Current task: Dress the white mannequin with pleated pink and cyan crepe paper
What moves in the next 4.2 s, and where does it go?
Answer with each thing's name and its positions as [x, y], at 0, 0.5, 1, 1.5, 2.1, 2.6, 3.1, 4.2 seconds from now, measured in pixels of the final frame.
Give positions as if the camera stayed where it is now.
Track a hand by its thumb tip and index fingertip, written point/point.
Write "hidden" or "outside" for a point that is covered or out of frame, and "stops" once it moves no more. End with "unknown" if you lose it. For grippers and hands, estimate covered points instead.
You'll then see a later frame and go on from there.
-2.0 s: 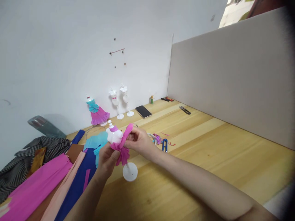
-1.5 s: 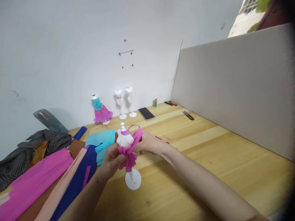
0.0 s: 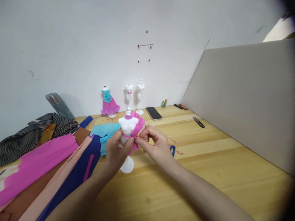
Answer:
white mannequin with purple collar: [128, 130] [132, 132] [129, 130] [125, 129] [129, 132] [132, 132] [125, 128] [123, 126]
pleated pink crepe paper: [136, 131] [142, 129] [137, 130] [133, 131] [138, 132] [142, 133] [133, 131] [130, 129]
left hand: [131, 137]/[129, 140] [134, 140]/[133, 140] [132, 138]/[129, 141] [131, 138]/[129, 137] [134, 142]/[131, 140] [135, 141]/[135, 138] [130, 137]/[130, 135] [128, 134]/[127, 134]
right hand: [136, 137]/[142, 142] [140, 138]/[141, 145] [140, 139]/[139, 144] [139, 137]/[135, 141] [133, 140]/[140, 139] [135, 143]/[138, 137] [137, 135]/[140, 137] [134, 138]/[133, 132]

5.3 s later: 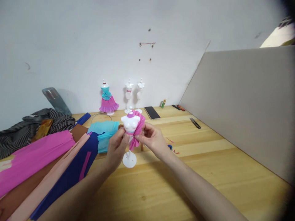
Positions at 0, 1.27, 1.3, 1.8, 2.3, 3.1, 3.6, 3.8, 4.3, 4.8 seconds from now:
white mannequin with purple collar: [130, 128] [133, 122] stops
pleated pink crepe paper: [137, 130] [138, 124] [137, 124] [139, 125] [138, 128] stops
cyan crepe paper sheet: [103, 138] [103, 138] [103, 138] [103, 138] [108, 143] [109, 156] [113, 183] [117, 182] [102, 185] [104, 180]
left hand: [129, 134]/[130, 139] [131, 129]/[131, 118] [131, 129]/[130, 117] [127, 129]/[127, 118] [106, 125]/[106, 121] [99, 156]/[101, 157] [106, 193]/[109, 162] [106, 192]/[109, 187] [100, 176]/[100, 174] [97, 180]/[95, 183]
right hand: [134, 135]/[140, 135] [136, 130]/[138, 129] [136, 130]/[138, 128] [144, 122]/[144, 126] [152, 130]/[154, 143] [115, 170]/[113, 150] [113, 174]/[112, 174] [116, 169]/[116, 168] [115, 168]/[115, 158] [122, 161]/[123, 161]

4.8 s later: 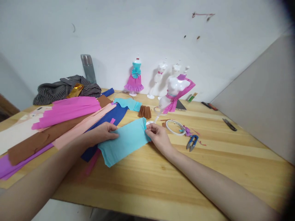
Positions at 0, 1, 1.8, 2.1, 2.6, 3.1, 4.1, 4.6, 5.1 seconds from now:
cyan crepe paper sheet: [125, 141] [111, 129] [127, 131] [127, 130] [129, 129] [129, 136] [129, 145] [130, 141] [128, 142]
left hand: [122, 138]/[118, 140] [111, 122]/[106, 124] [115, 129]/[120, 120] [118, 143]/[131, 143] [125, 140]/[128, 143] [125, 141]/[125, 146] [128, 128]/[129, 118] [127, 115]/[126, 113] [121, 115]/[120, 117]
right hand: [145, 130]/[146, 132] [147, 127]/[147, 126] [140, 138]/[133, 136] [141, 138]/[136, 138] [142, 135]/[141, 137] [138, 142]/[135, 131] [137, 160]/[138, 163] [138, 160]/[140, 164] [140, 156]/[139, 159]

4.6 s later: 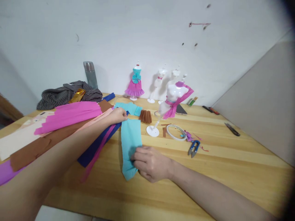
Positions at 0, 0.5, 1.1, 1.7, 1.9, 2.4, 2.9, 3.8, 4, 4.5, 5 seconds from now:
cyan crepe paper sheet: [130, 146] [128, 147] [132, 137] [134, 134] [134, 138] [135, 139] [131, 140] stops
left hand: [128, 120]/[126, 117] [122, 120]/[121, 122] [123, 118]/[125, 114] [136, 158]/[137, 156] [134, 163]/[134, 167] [137, 160]/[132, 168] [139, 161]/[135, 167] [141, 164]/[137, 159] [135, 160]/[139, 155] [135, 162]/[139, 154] [130, 159]/[129, 165]
right hand: [139, 167]/[140, 171] [140, 162]/[139, 165] [145, 155]/[140, 156] [147, 158]/[148, 162] [148, 163]/[145, 167] [152, 169]/[153, 171] [151, 168]/[154, 172] [156, 167]/[159, 172] [156, 168]/[159, 172] [153, 167]/[148, 169] [154, 171]/[151, 173]

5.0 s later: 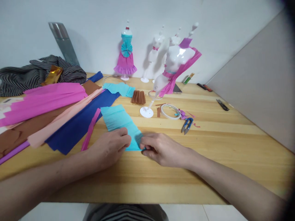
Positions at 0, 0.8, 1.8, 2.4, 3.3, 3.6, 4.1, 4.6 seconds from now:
right hand: [147, 151]/[144, 154] [141, 148]/[142, 151] [142, 142]/[143, 147] [142, 141]/[142, 146] [147, 138]/[149, 141] [151, 134]/[149, 132] [142, 141]/[144, 147] [143, 139]/[145, 143]

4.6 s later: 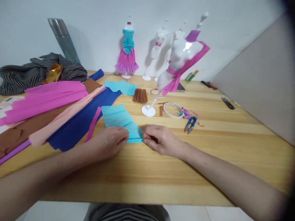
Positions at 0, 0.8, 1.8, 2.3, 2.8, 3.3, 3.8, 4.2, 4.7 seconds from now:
left hand: [123, 138]/[121, 145] [125, 141]/[123, 145] [122, 136]/[120, 141] [119, 134]/[118, 141] [123, 139]/[119, 146] [120, 138]/[119, 144] [118, 138]/[116, 146] [121, 141]/[117, 147] [120, 144]/[116, 148]
right hand: [145, 138]/[147, 143] [145, 140]/[148, 145] [143, 137]/[144, 141] [145, 136]/[146, 142] [143, 140]/[146, 144] [143, 138]/[146, 144] [144, 142]/[148, 148] [146, 142]/[149, 148] [144, 148]/[149, 153]

